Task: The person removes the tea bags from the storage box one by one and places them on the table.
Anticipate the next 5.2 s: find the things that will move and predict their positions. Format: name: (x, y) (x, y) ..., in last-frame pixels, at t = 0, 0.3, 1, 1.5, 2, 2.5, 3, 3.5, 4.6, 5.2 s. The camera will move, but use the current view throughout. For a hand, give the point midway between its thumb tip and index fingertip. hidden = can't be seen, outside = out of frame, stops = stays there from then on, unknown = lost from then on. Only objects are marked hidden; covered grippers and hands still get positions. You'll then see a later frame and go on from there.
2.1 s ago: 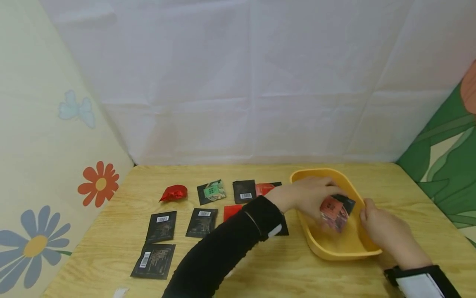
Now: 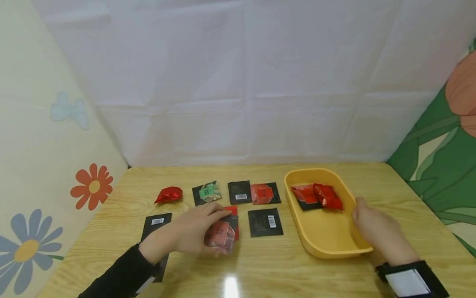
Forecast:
black and pink tea bag: (222, 235) (203, 251) (189, 265) (189, 266) (190, 263) (193, 259) stops
left hand: (235, 233) (219, 249) (205, 265) (206, 265) (246, 261) (302, 249) (335, 236) (344, 216) (347, 203) (344, 208)

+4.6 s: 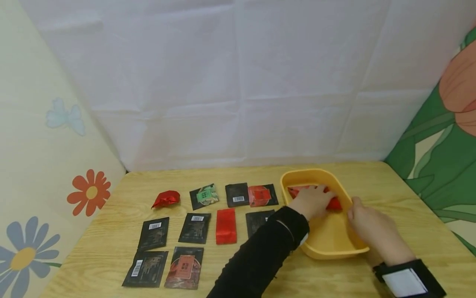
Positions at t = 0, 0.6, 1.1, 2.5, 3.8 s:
shiny red foil tea bag: (332, 201) (330, 202) (328, 201) (288, 185) hidden
left hand: (345, 203) (342, 208) (341, 207) (303, 197) unknown

